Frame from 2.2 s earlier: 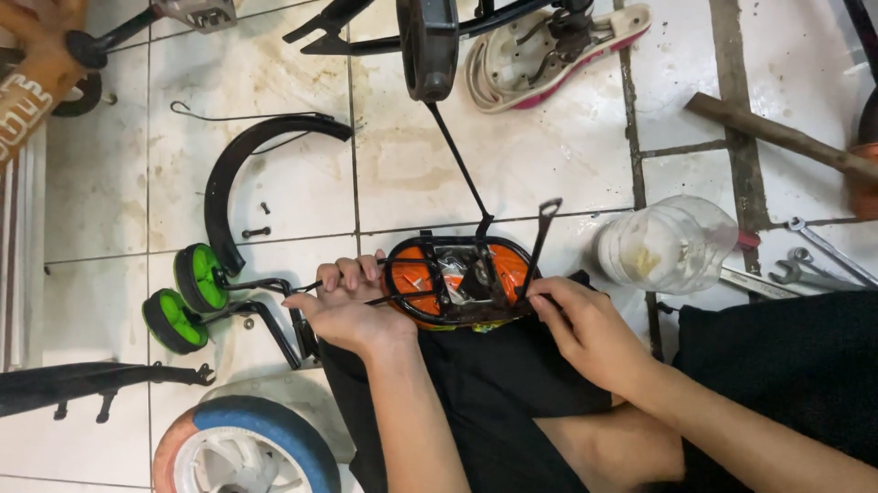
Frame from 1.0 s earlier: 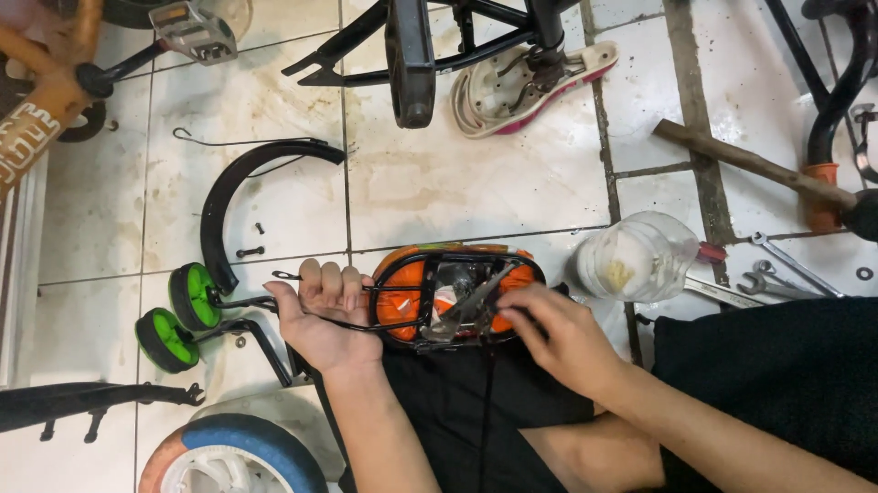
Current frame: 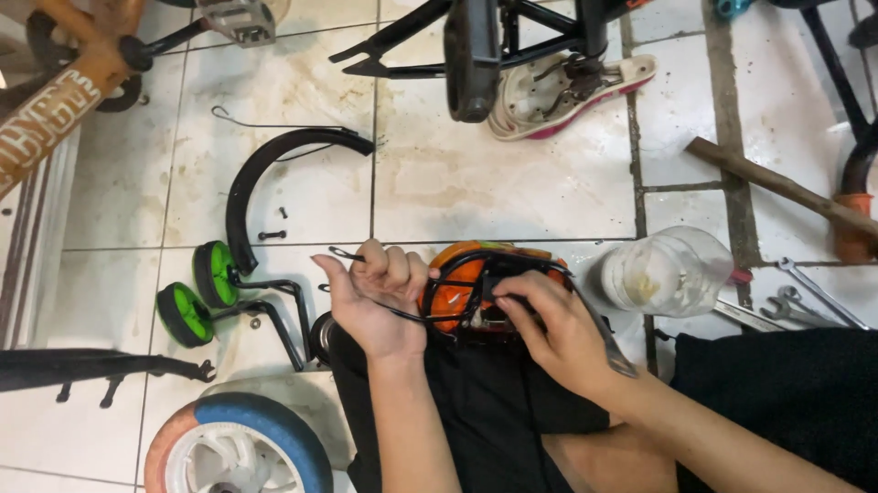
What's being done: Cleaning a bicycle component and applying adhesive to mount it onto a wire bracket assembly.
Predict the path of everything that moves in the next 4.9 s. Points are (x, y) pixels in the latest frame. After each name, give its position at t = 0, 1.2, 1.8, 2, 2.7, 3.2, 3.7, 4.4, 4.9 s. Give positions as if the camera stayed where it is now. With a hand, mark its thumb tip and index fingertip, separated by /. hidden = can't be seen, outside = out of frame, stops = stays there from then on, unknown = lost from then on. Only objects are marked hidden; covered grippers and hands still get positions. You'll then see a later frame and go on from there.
orange bicycle carrier seat with black wire bracket: (494, 289) (517, 286) (524, 288) (524, 288) (535, 281) (532, 285) (546, 284) (542, 277) (548, 277)
black cleaning cloth: (521, 304) (542, 308) (545, 321) (546, 324) (555, 330) (544, 330) (546, 338) (570, 301) (580, 293)
left hand: (307, 257)/(367, 286) (352, 253)/(420, 284) (364, 256)/(435, 286) (366, 255)/(437, 289) (379, 264)/(490, 260) (365, 273)/(488, 264) (374, 268)/(499, 264) (432, 244)/(491, 246) (430, 252)/(468, 267)
right hand: (505, 301)/(491, 289) (524, 312)/(512, 297) (523, 318)/(506, 309) (520, 325)/(500, 316) (517, 328)/(496, 316) (517, 329)/(506, 318) (518, 339)/(505, 324) (555, 306)/(550, 283) (568, 304)/(566, 268)

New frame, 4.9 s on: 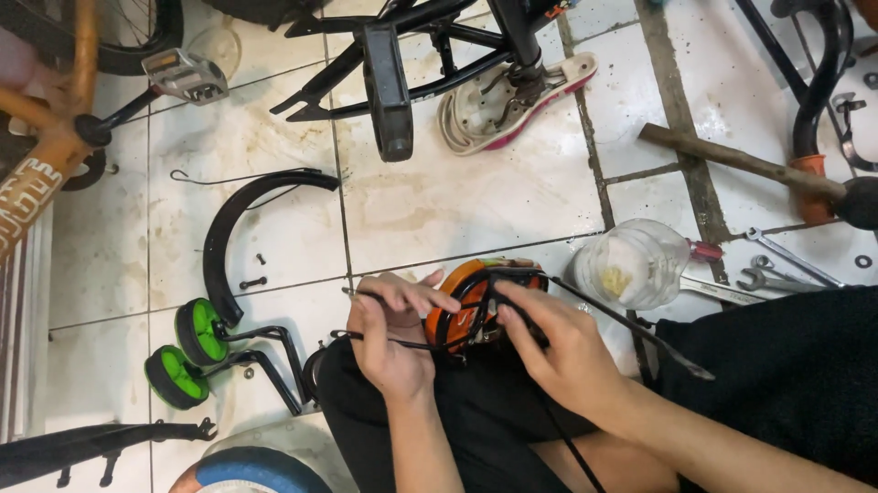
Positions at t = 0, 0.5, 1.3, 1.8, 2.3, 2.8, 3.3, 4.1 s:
orange bicycle carrier seat with black wire bracket: (480, 300) (466, 280) (475, 278) (471, 280) (472, 278) (458, 294) stops
black cleaning cloth: (519, 310) (502, 307) (489, 322) (503, 304) (482, 312) (477, 300) (491, 296) (507, 289)
left hand: (357, 296)/(397, 304) (311, 401)/(401, 384) (331, 354)/(413, 356) (326, 340)/(407, 348) (319, 341)/(401, 352) (284, 326)/(341, 343) (286, 313)/(336, 338) (288, 310)/(333, 334)
right hand: (508, 321)/(502, 286) (503, 342)/(490, 297) (488, 361)/(466, 311) (500, 321)/(481, 263) (492, 350)/(458, 299) (505, 328)/(457, 293) (513, 313)/(473, 284) (516, 313)/(492, 281)

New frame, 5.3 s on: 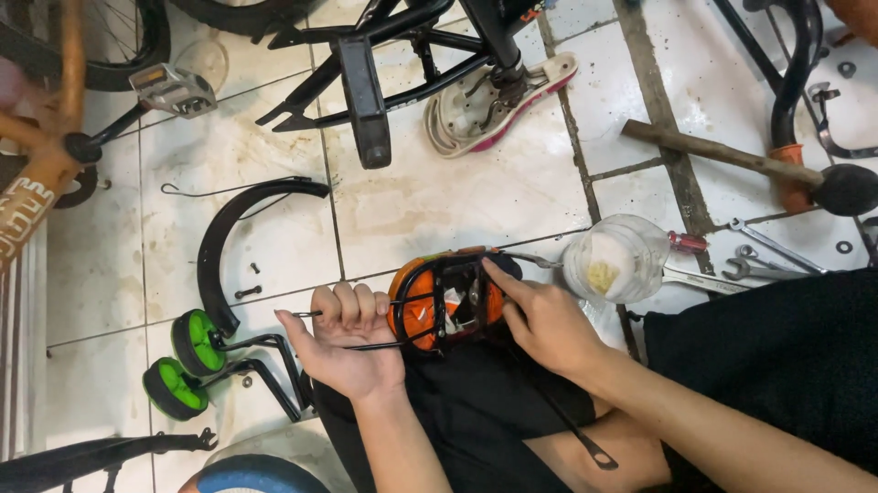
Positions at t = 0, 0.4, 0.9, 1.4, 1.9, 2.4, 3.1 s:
orange bicycle carrier seat with black wire bracket: (451, 297) (432, 302) (418, 305) (395, 293) (304, 309) (293, 278) (275, 257)
black cleaning cloth: (505, 274) (497, 278) (499, 320) (487, 327) (420, 306) (363, 268) (343, 265)
left hand: (272, 309)/(330, 332) (248, 333)/(311, 333) (222, 371)/(283, 351) (241, 404)/(292, 369) (149, 397)/(187, 370) (199, 374)/(203, 359) (200, 381)/(215, 373)
right hand: (512, 305)/(485, 262) (507, 321)/(478, 284) (495, 332)/(473, 285) (470, 363)/(449, 308) (402, 323)/(414, 274) (324, 257)/(337, 257) (296, 241)/(302, 236)

